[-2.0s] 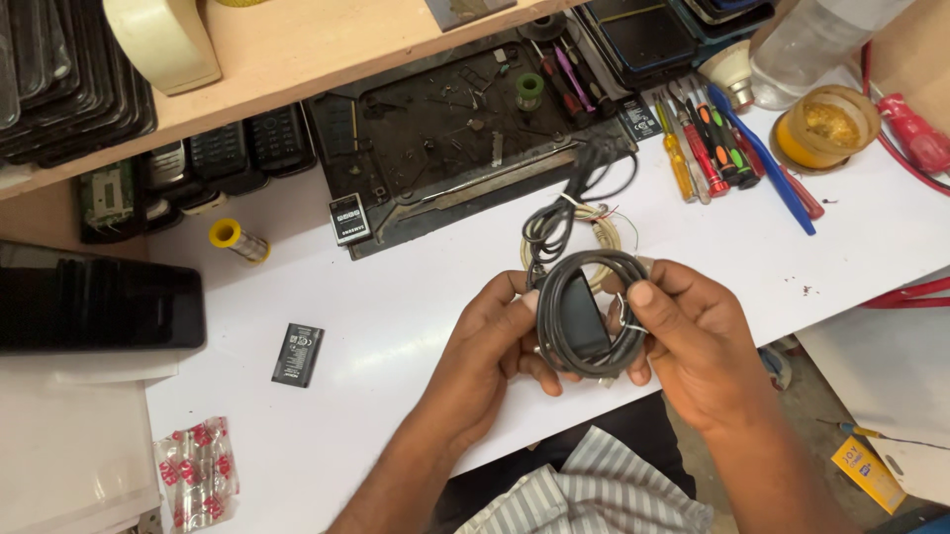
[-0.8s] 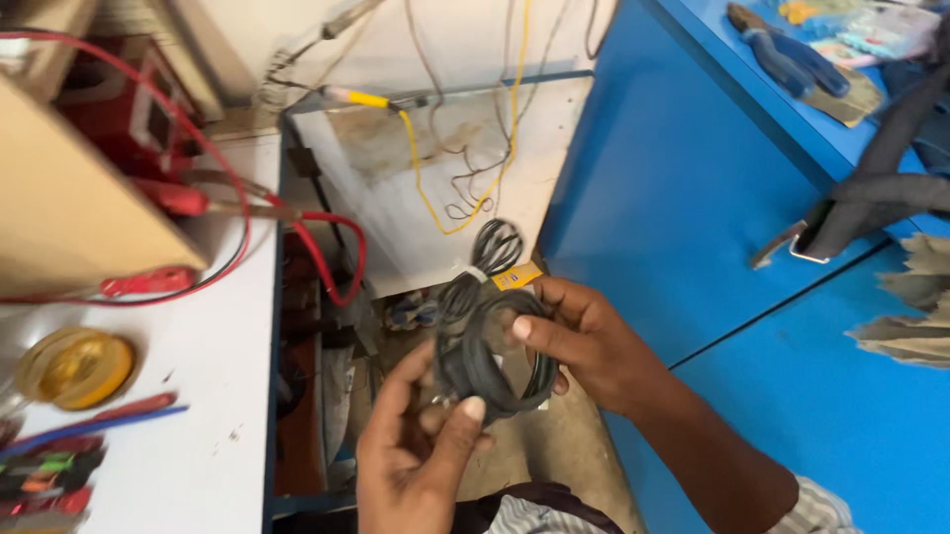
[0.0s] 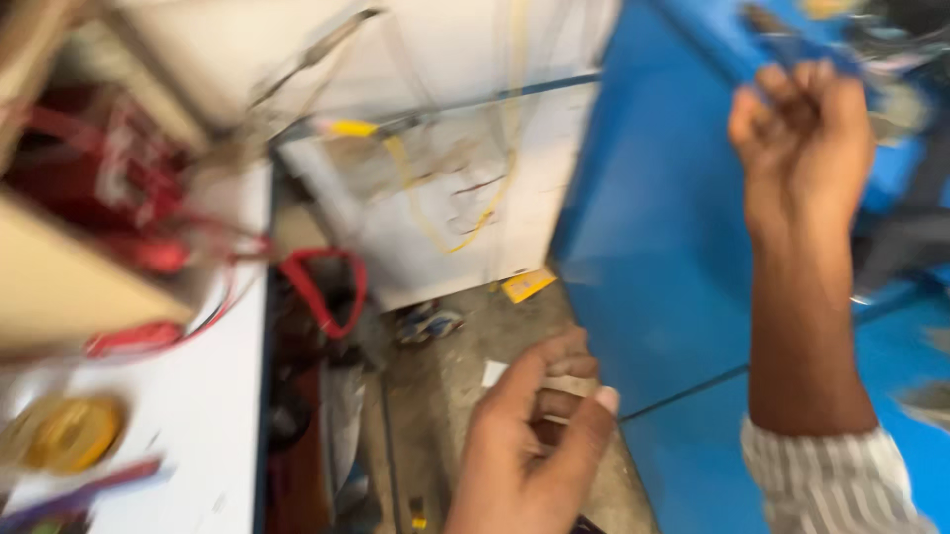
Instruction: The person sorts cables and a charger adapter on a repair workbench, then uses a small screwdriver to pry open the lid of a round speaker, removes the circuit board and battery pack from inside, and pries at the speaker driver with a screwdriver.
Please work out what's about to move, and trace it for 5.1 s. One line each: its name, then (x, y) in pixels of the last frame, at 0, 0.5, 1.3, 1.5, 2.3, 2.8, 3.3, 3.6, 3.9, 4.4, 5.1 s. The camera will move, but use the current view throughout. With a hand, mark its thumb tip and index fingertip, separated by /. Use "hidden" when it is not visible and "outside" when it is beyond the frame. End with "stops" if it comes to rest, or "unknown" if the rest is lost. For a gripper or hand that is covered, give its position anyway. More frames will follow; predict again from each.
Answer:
left hand: (609, 395)/(585, 332) outside outside outside unknown
right hand: (833, 74)/(796, 87) outside outside outside outside outside outside outside outside outside outside

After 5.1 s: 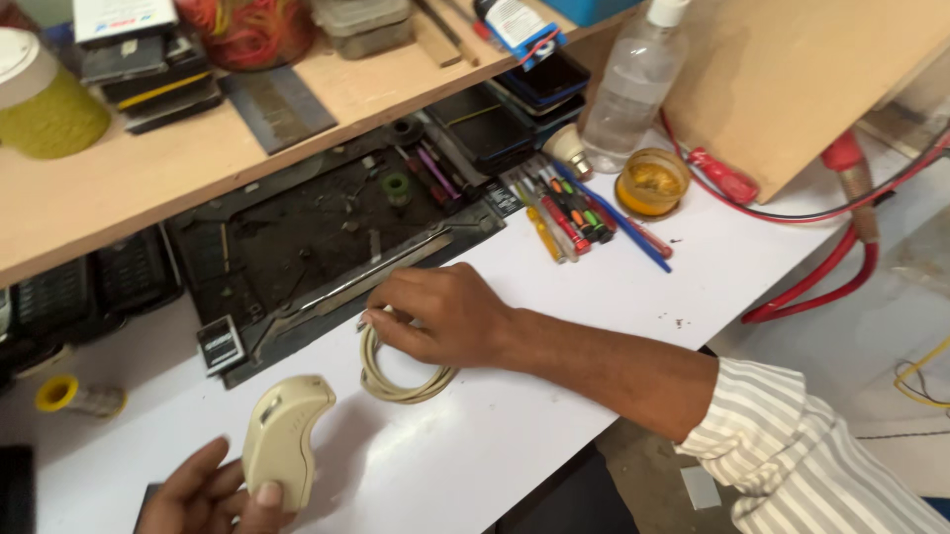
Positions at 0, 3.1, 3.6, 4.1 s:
curved cream plastic device: (285, 441) (703, 463) (796, 495) (601, 479)
left hand: (260, 475)/(212, 454) (710, 508)/(708, 452) (805, 524)/(815, 478) (586, 483)/(575, 425)

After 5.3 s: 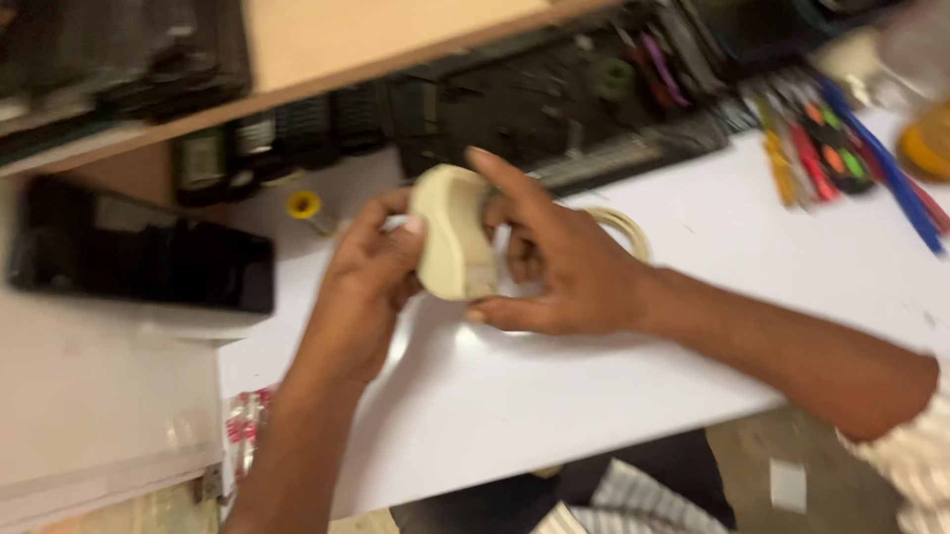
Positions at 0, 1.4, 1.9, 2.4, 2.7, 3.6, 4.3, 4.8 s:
coiled cream cable: (612, 245) (640, 235) (599, 266) (612, 252) (608, 254) (583, 278) (560, 215) (557, 221)
curved cream plastic device: (454, 233) (457, 265) (442, 265) (454, 252) (459, 245) (469, 259) (457, 243) outside
left hand: (409, 223)/(426, 200) (431, 241)/(451, 218) (412, 260)/(434, 213) (443, 261)/(447, 218) (457, 274)/(447, 224) (471, 252)/(470, 238) (458, 257)/(445, 213) outside
right hand: (476, 323)/(477, 153) (675, 209)/(687, 191) (607, 232)/(615, 215) (623, 218)/(627, 206) (625, 217)/(624, 208) (606, 227)/(595, 224) (612, 187)/(607, 184) (599, 191)/(595, 186)

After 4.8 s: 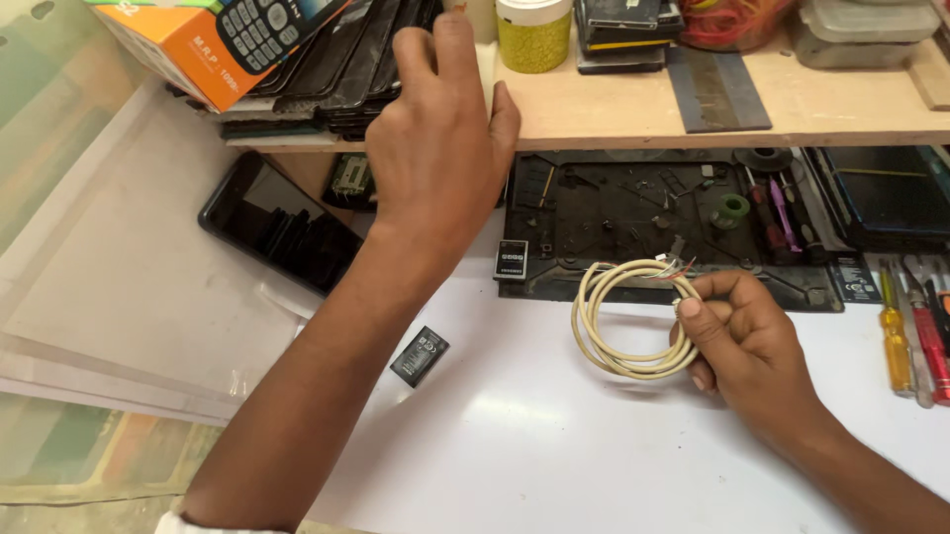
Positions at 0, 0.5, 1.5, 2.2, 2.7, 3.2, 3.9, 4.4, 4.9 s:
coiled cream cable: (638, 319) (647, 309) hidden (493, 81) stops
curved cream plastic device: (481, 71) (466, 64) (459, 80) (459, 80) (459, 80) (459, 80) hidden hidden hidden
round yellow speaker with white lid: (533, 33) (533, 33) (533, 33) outside outside (598, 145) (587, 355) (588, 387) (592, 413)
left hand: (511, 81)/(458, 18) (490, 117)/(465, 76) (479, 269)/(472, 257) (479, 268)/(472, 251) (486, 269)/(476, 236) (501, 216)/(484, 148) (547, 394)/(573, 294) (576, 437)/(588, 345) (584, 463)/(587, 358)
right hand: (688, 306)/(685, 300) (693, 302)/(686, 277) unknown

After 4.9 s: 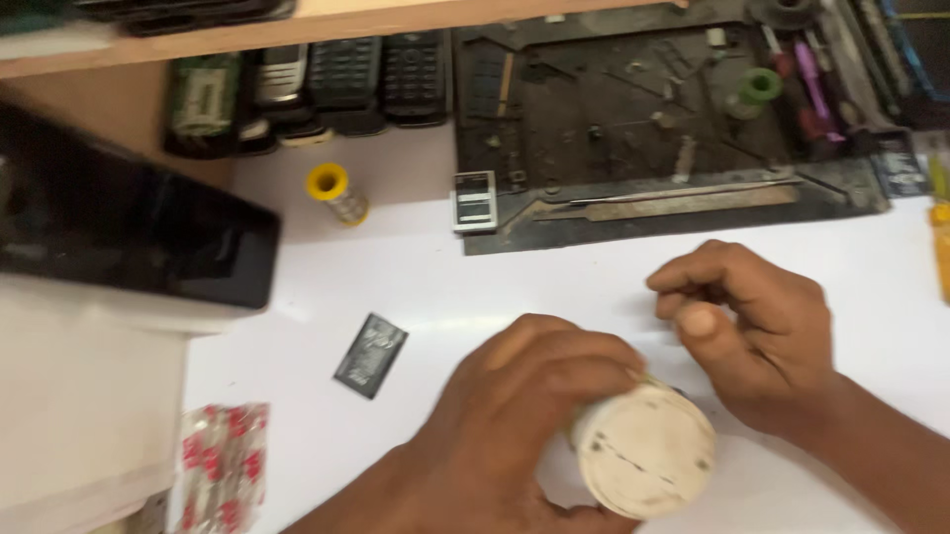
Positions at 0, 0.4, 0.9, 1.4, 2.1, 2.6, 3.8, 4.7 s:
round yellow speaker with white lid: (641, 448) (581, 358) (596, 362) (601, 368) (593, 363) (605, 410) (576, 417) (569, 394)
screwdriver with translucent red handle: hidden outside outside hidden hidden hidden (798, 379) (748, 334)
left hand: (634, 511)/(630, 374) (587, 417)/(578, 301) (594, 407)/(576, 308) (593, 412)/(581, 313) (588, 412)/(577, 312) (606, 436)/(606, 339) (619, 449)/(597, 325) (617, 442)/(597, 325)
right hand: (681, 309)/(663, 284) (687, 266)/(689, 260) (942, 211)/outside outside outside outside (814, 394)/(846, 315) (761, 345)/(808, 315)

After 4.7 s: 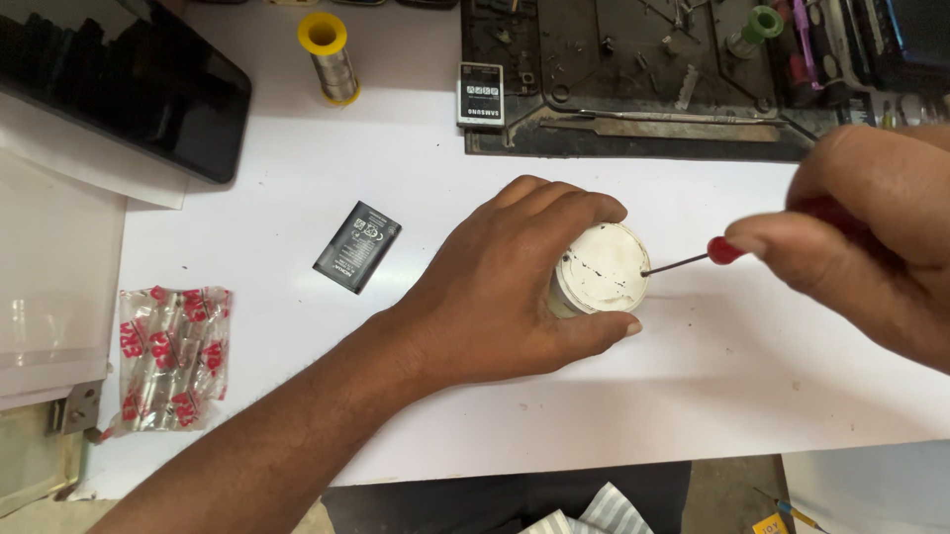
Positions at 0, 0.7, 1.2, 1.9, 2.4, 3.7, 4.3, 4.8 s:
screwdriver with translucent red handle: (745, 242) (740, 230) (715, 243) (726, 236) (739, 228) (724, 242) (762, 223) (702, 253)
right hand: (754, 253)/(797, 229) (749, 234)/(791, 214) (737, 267)/(728, 225) (745, 257)/(744, 222) (727, 282)/(730, 191) (753, 269)/(740, 231) (735, 279)/(750, 222) (778, 279)/(726, 261)

